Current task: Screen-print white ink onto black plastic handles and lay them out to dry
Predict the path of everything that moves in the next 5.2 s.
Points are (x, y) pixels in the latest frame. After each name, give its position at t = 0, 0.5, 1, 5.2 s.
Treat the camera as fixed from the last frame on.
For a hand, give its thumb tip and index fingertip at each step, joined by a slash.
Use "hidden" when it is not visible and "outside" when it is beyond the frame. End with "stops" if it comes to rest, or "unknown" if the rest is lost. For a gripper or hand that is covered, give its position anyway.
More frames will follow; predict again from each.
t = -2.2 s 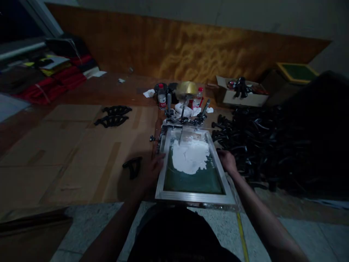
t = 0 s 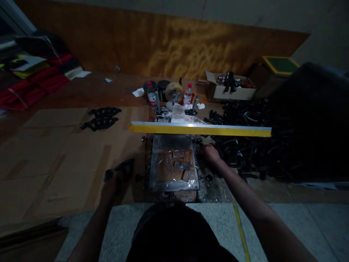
aluminium screen-printing frame: (197, 130) (197, 130) (187, 157) (188, 159)
black plastic handle: (203, 148) (186, 157) hidden (103, 180)
right hand: (203, 154)/(200, 153) (192, 159)/(188, 153) (203, 148)/(200, 153) (203, 136)/(204, 130)

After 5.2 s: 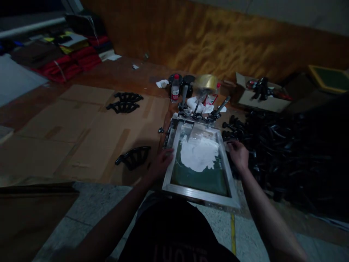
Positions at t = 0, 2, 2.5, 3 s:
aluminium screen-printing frame: (200, 160) (227, 131) stops
bunch of black plastic handles: (134, 156) (134, 156) (129, 155) (122, 145)
left hand: (172, 154)/(173, 151) (167, 163)/(173, 166) (124, 170)/(127, 167) (122, 152)/(120, 149)
right hand: (223, 140)/(225, 135) (172, 166)/(171, 165) (139, 158)/(140, 155) (135, 157)/(136, 152)

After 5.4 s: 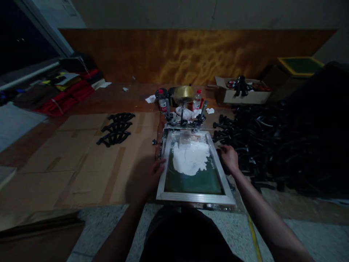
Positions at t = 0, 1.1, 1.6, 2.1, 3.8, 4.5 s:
aluminium screen-printing frame: (193, 165) (190, 167) (217, 141) (205, 140) (199, 163) (192, 165)
small ink squeegee: (186, 138) (184, 142) (186, 120) (186, 120) (186, 120) (186, 166)
black plastic handle: hidden hidden (184, 163) (137, 166) (136, 173) (136, 173)
left hand: (162, 163)/(164, 159) (165, 165)/(165, 161) (160, 139)/(166, 138) (142, 169)/(142, 169) (160, 155)/(164, 156) (166, 169)/(165, 163)
right hand: (214, 149)/(212, 145) (188, 144)/(187, 133) (190, 165)/(192, 164) (221, 164)/(216, 163) (206, 152)/(207, 156) (191, 169)/(186, 170)

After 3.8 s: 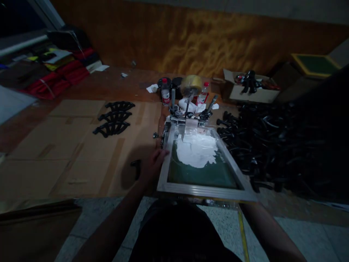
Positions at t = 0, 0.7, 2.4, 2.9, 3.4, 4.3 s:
aluminium screen-printing frame: (201, 160) (192, 161) (229, 137) (227, 135) (195, 162) (192, 161)
small ink squeegee: (191, 127) (189, 164) (195, 112) (195, 112) (195, 112) (186, 167)
black plastic handle: hidden hidden (214, 152) (186, 159) hidden hidden
left hand: (165, 152)/(168, 152) (167, 165)/(167, 158) unknown
right hand: (210, 151)/(210, 154) (194, 167)/(189, 167) (214, 154)/(216, 147) (192, 162)/(185, 158) (217, 149)/(217, 146) (190, 168)/(185, 166)

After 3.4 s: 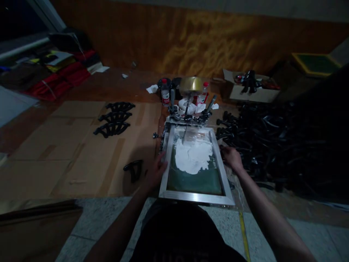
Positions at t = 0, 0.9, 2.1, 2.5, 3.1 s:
aluminium screen-printing frame: (195, 162) (192, 161) (221, 136) (221, 136) (199, 160)
small ink squeegee: (190, 135) (185, 167) (192, 113) stops
black plastic handle: hidden hidden (214, 160) (196, 157) hidden
right hand: (216, 149)/(217, 146) (189, 168)/(184, 166) (210, 169)/(209, 162) (204, 158)/(199, 155) (215, 149)/(213, 144)

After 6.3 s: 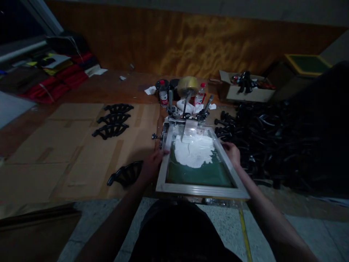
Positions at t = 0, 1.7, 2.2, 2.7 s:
aluminium screen-printing frame: (197, 160) (223, 130) (215, 123) (215, 123)
bunch of black plastic handles: (127, 174) (127, 174) (117, 176) (104, 169)
left hand: (163, 150)/(167, 150) (163, 135)/(169, 134) (131, 177)/(136, 176) (110, 171)/(112, 175)

